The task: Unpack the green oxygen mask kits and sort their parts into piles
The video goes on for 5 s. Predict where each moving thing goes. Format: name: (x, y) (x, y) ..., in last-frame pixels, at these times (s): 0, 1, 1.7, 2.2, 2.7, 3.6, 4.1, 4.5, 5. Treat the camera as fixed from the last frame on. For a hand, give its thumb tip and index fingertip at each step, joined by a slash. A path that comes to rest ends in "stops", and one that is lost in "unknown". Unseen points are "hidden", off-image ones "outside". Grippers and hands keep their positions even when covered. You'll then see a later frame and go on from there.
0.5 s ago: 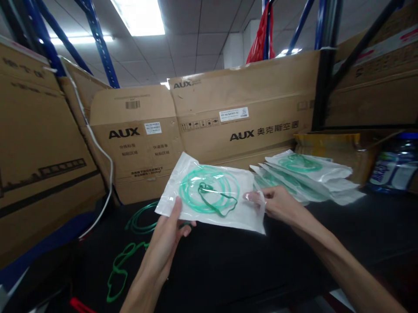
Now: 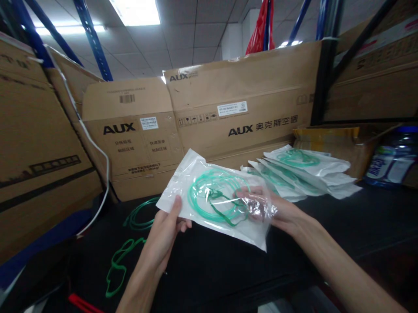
white and clear kit pouch: (214, 199) (201, 191) stops
coiled green oxygen tube: (217, 197) (276, 180) (283, 182) (269, 212) (241, 235) (243, 252) stops
clear green oxygen mask: (221, 198) (274, 183) (277, 180) (239, 208) (217, 231) (218, 240) (220, 239) (215, 235) (210, 236)
green elastic strap: (225, 209) (276, 192) (297, 188) (268, 222) (219, 255) (211, 268) (214, 269) (213, 267) (205, 276)
right hand: (238, 194)/(239, 198) (289, 158)/(289, 158) (285, 162)/(280, 169) (266, 195)/(255, 202) (250, 221)/(249, 216) (225, 227)/(225, 229) (228, 223)/(228, 229) (232, 223)/(229, 233) (225, 224)/(225, 231)

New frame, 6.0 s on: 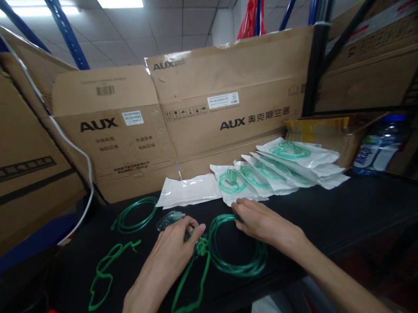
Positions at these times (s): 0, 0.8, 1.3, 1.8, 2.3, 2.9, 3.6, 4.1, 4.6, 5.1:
coiled green oxygen tube: (238, 245) (241, 230) (196, 193) (127, 200) (136, 213) (139, 211) (138, 207) stops
clear green oxygen mask: (197, 238) (194, 243) (191, 247) (191, 247) (191, 247) (191, 251) (191, 225) (198, 215) (201, 205) (210, 195)
green elastic strap: (193, 280) (191, 278) (191, 278) (191, 278) (191, 278) (191, 285) (180, 254) (185, 242) (192, 229) (194, 215)
small metal nose clip: hidden hidden hidden hidden hidden hidden hidden (196, 208) (200, 198) hidden
left hand: (202, 224)/(201, 230) (219, 225)/(220, 214) (177, 203)/(180, 200) (117, 200)/(118, 212) (137, 224)/(133, 218) (141, 220)/(140, 210) (183, 219)/(190, 219) (185, 207)/(187, 202) (202, 220)/(203, 222) (191, 211)/(193, 218)
right hand: (240, 219)/(233, 213) (232, 211)/(227, 210) (236, 189)/(230, 165) (243, 183)/(234, 166) (230, 206)/(223, 204) (191, 260)/(183, 233) (198, 224)/(193, 221) (195, 214)/(193, 216) (197, 208)/(195, 205) (204, 193)/(205, 196)

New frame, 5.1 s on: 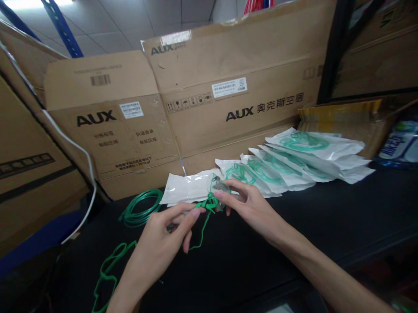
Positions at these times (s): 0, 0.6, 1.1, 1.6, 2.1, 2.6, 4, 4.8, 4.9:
clear green oxygen mask: (220, 193) (216, 193) (214, 196) (213, 198) (212, 199) (212, 201) (209, 204) (213, 197) (222, 188)
green elastic strap: (204, 217) (205, 219) (201, 224) (207, 234) (202, 234) (202, 234) (177, 269) stops
small metal nose clip: hidden hidden (211, 191) (209, 190) (209, 191) (209, 190) (205, 198) (210, 192) (210, 192)
left hand: (198, 211)/(200, 218) (198, 205)/(201, 204) (195, 206)/(199, 207) (202, 213)/(206, 211) (199, 212)/(202, 210) (194, 209)/(196, 205) (197, 208)/(196, 206) (199, 209)/(198, 217) (201, 210)/(199, 218)
right hand: (213, 191)/(214, 194) (211, 199)/(210, 192) (208, 202)/(207, 195) (206, 206)/(205, 202) (206, 205)/(205, 202) (207, 205)/(208, 207) (206, 212)/(202, 197) (211, 201)/(208, 188) (217, 192)/(216, 181)

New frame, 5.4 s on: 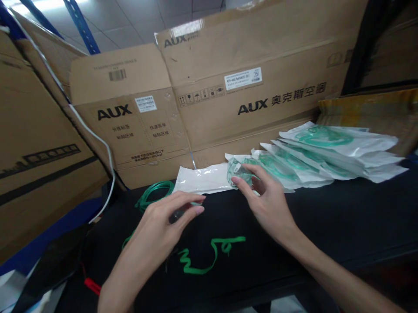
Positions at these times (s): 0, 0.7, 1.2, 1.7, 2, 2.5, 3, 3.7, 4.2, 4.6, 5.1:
clear green oxygen mask: (240, 174) (229, 185) (228, 185) (226, 188) (225, 189) (225, 191) (215, 202) (215, 207) (223, 201) (226, 204) (228, 199)
green elastic strap: (209, 256) (209, 256) (209, 256) (219, 288) (205, 287) (146, 228) (149, 231) (152, 229) (156, 226) stops
small metal nose clip: (222, 181) (222, 178) (221, 180) (218, 184) (217, 185) (216, 186) (207, 201) (205, 208) (212, 198) (218, 204) (220, 195)
left hand: (202, 211)/(206, 207) (164, 238)/(161, 241) (211, 236)/(214, 244) outside/(233, 290) (213, 312)/(216, 299) (91, 211)/(91, 212) (139, 230)/(136, 236) (197, 205)/(195, 210) (210, 198)/(214, 200) (217, 204)/(216, 200) (220, 202)/(220, 204)
right hand: (233, 177)/(235, 170) (223, 189)/(223, 177) (223, 190)/(222, 179) (221, 195)/(220, 183) (220, 196)/(219, 183) (220, 196)/(219, 185) (216, 209)/(210, 194) (216, 215)/(208, 201) (217, 201)/(210, 195) (222, 202)/(215, 196) (223, 195)/(219, 192)

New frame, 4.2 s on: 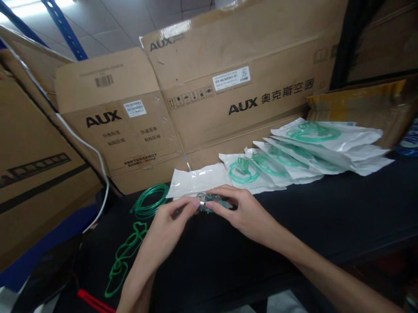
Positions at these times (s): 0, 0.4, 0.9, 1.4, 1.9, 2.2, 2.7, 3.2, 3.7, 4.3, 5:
clear green oxygen mask: (213, 203) (216, 207) (218, 202) (218, 203) (221, 209) (219, 208) (213, 203) (213, 205) (208, 208) stops
small metal nose clip: (202, 202) (208, 207) (210, 198) (210, 198) (211, 203) (209, 206) (200, 202) (198, 203) (148, 253) (152, 252) (154, 253)
left hand: (200, 202)/(205, 203) (207, 207)/(207, 203) (210, 205)/(211, 207) (211, 205)/(213, 209) (212, 205)/(212, 201) (213, 213)/(214, 198) (202, 208)/(201, 196) (202, 208)/(201, 195) (162, 254)/(159, 248) (145, 251)/(147, 251) unknown
right hand: (207, 204)/(200, 198) (212, 205)/(205, 199) (213, 198)/(208, 195) (214, 200)/(209, 200) (213, 198)/(204, 200) (211, 195)/(203, 198) (208, 211)/(203, 196) (209, 212)/(200, 199) (207, 214)/(201, 200) stops

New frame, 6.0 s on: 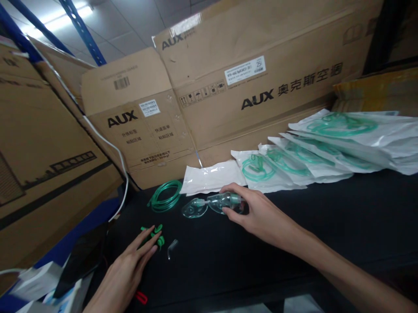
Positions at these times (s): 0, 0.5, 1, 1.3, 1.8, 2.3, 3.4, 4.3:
clear green oxygen mask: (224, 203) (207, 195) (196, 206) (194, 209) (195, 205) stops
white and clear kit pouch: (351, 127) (351, 127) (351, 127) (351, 127) (351, 127) (329, 126) hidden (192, 179)
left hand: (153, 248)/(161, 233) (178, 208)/(176, 202) (186, 202)/(187, 207) (187, 206)/(186, 211) unknown
right hand: (225, 210)/(220, 198) (210, 202)/(202, 188) (203, 212)/(195, 203) (202, 211)/(195, 203) (200, 188)/(196, 174) (323, 131)/(324, 124) unknown

